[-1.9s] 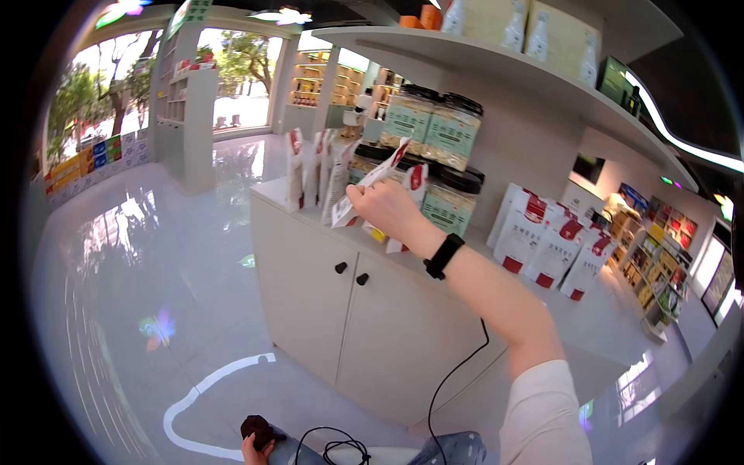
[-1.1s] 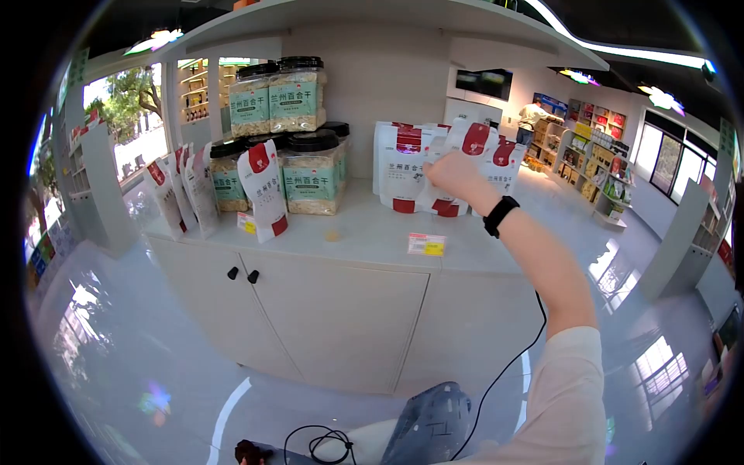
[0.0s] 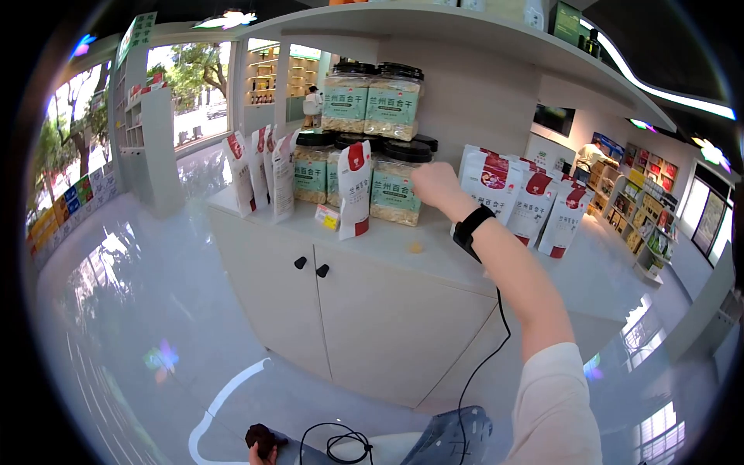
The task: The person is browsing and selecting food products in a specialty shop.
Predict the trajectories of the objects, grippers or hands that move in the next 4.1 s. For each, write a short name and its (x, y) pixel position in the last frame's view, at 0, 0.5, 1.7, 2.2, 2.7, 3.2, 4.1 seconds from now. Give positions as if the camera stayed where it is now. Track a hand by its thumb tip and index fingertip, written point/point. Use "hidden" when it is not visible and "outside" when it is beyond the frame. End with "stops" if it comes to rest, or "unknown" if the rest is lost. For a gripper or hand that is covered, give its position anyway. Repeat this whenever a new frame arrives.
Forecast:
white and red pouch: (284, 177) (284, 177) (502, 172) (534, 222) stops
right hand: (422, 184)/(421, 188) (279, 193)/(273, 179) (533, 166)/(532, 143) (557, 218)/(555, 208) (554, 216)/(552, 205) (568, 190)/(575, 182) (245, 213)/(246, 189)

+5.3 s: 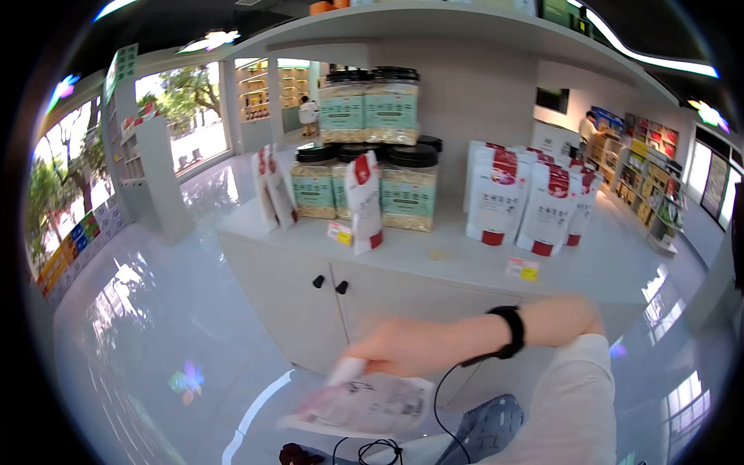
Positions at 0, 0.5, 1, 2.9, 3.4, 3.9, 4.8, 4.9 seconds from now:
white and red pouch: (360, 403) hidden hidden hidden hidden (592, 209) (583, 217) (583, 217)

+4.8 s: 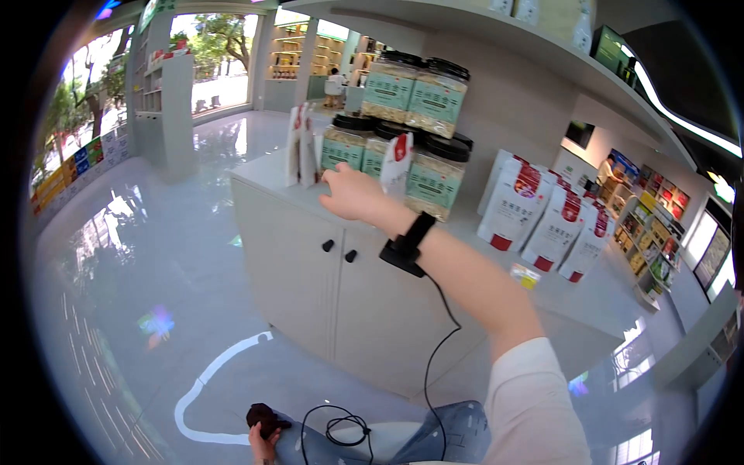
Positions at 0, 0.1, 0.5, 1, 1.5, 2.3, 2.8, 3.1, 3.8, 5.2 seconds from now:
white and red pouch: (293, 145) (293, 145) (293, 145) (275, 141) (348, 298) (606, 270) (607, 264) (605, 258) stops
white and red pouch: (308, 145) (308, 145) (308, 145) (308, 145) (308, 145) (308, 145) (308, 145) (308, 145) (308, 145) (285, 169)
dark brown cloth: (264, 420) (262, 420) (255, 412) (254, 411) (264, 418) (279, 420) (279, 420) (276, 420) (266, 420) (265, 419)
right hand: (330, 197)/(332, 186) (308, 184)/(312, 175) (281, 143)/(283, 125) (278, 132)/(277, 123) (372, 290)/(348, 275) (596, 246)/(599, 253) (589, 239)/(592, 247) (583, 233)/(587, 235) (415, 158)/(417, 150) (341, 90)/(332, 106)

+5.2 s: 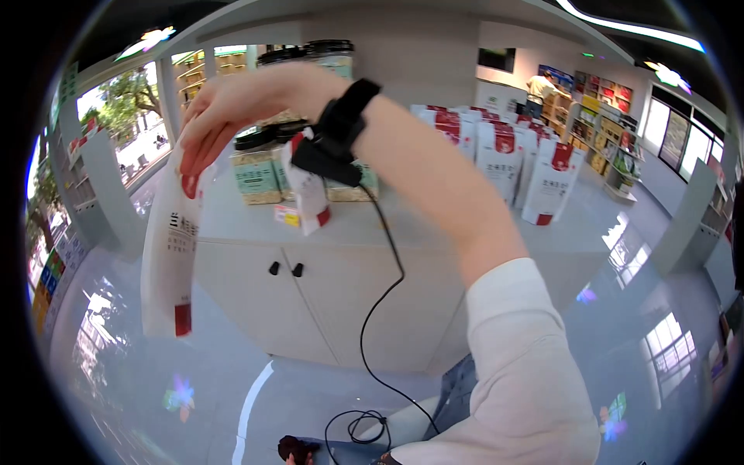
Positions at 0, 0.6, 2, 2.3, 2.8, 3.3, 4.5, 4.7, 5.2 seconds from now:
white and red pouch: (172, 244) (528, 151) (506, 175) stops
white and red pouch: (308, 192) (308, 192) (308, 192) (308, 192) (284, 174) (416, 155) (454, 176) stops
pink and yellow price tag: (287, 216) (287, 216) (287, 216) (287, 216) (287, 216) (287, 216) (287, 216) (287, 216) (262, 215)
left hand: (291, 447)/(288, 442) (306, 447)/(304, 443) (293, 452)/(298, 445) (293, 453)/(298, 448) (290, 453)/(291, 450) (290, 452)/(293, 450) (290, 452)/(293, 447) (289, 451)/(293, 447) (292, 456)/(296, 451)
right hand: (184, 144)/(191, 159) (540, 104)/(538, 107) (460, 133)/(459, 118) (345, 140)/(332, 128) (282, 138)/(282, 134) (415, 104)/(416, 105) (435, 151)/(436, 137) (374, 250)/(376, 234) (266, 217)/(276, 199)

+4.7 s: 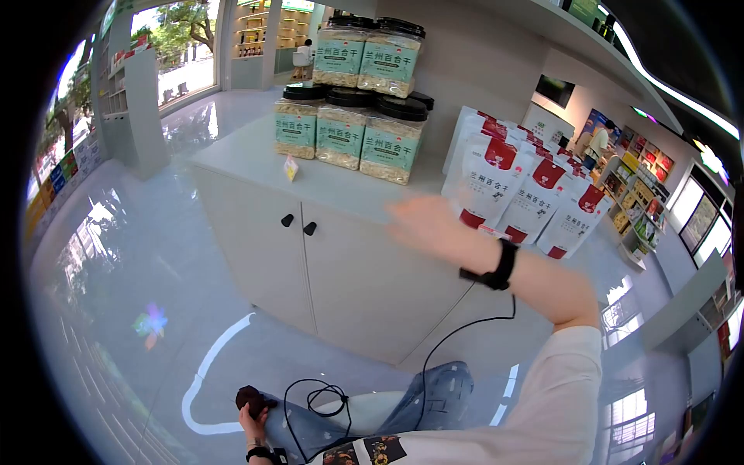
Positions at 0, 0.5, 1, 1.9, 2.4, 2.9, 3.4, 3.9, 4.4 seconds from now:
dark brown cloth: (252, 401) (252, 405) (253, 402) (253, 403) (254, 401) (257, 389) (373, 367) (407, 353) (409, 349)
pink and yellow price tag: (291, 167) (292, 166) (299, 166) (315, 170) (317, 168) (320, 173) stops
left hand: (244, 403)/(249, 401) (246, 409)/(252, 405) (247, 407)/(254, 404) (248, 407)/(255, 403) (249, 406)/(254, 402) (248, 382)/(253, 382) (381, 347)/(383, 332) (441, 66)/(407, 28) (419, 58)/(391, 24)
right hand: (394, 228)/(400, 214) (295, 168)/(311, 155) (311, 172)/(312, 163) (327, 168)/(349, 153) (332, 164)/(355, 148) (302, 228)/(296, 209) (383, 369)/(375, 359) (418, 361)/(413, 347) (415, 359)/(414, 349)

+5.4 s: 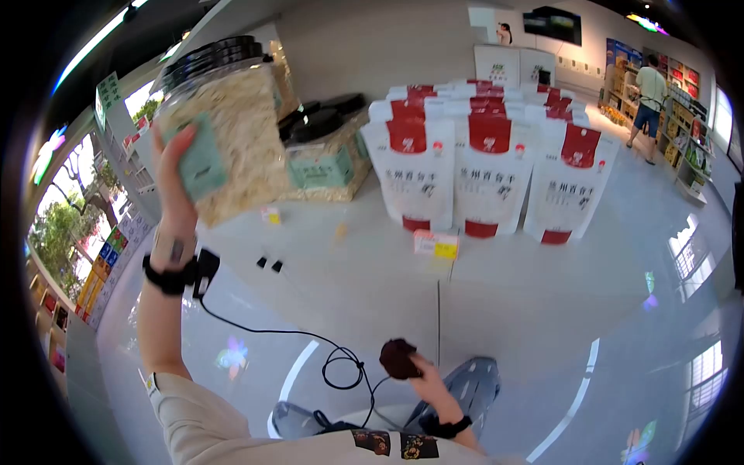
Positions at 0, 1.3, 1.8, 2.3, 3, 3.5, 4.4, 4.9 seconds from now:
dark brown cloth: (400, 359) (367, 415) (350, 424) (348, 421) (361, 420) (327, 437) (326, 431) (322, 432)
black-lidded jar with green label: (227, 137) (328, 421) (334, 426) (323, 423) (343, 425) (321, 433) stops
left hand: (187, 132)/(186, 112) (318, 455)/(285, 411) (325, 445)/(305, 410) (309, 433)/(297, 402) (335, 435)/(325, 407) (297, 423)/(305, 413) (313, 420)/(319, 408) (307, 418)/(314, 408)
right hand: (409, 374)/(405, 354) (364, 426)/(367, 398) (348, 435)/(347, 419) (355, 433)/(348, 415) (354, 426)/(361, 414) (330, 449)/(332, 435) (329, 443)/(326, 424) (327, 455)/(312, 439)

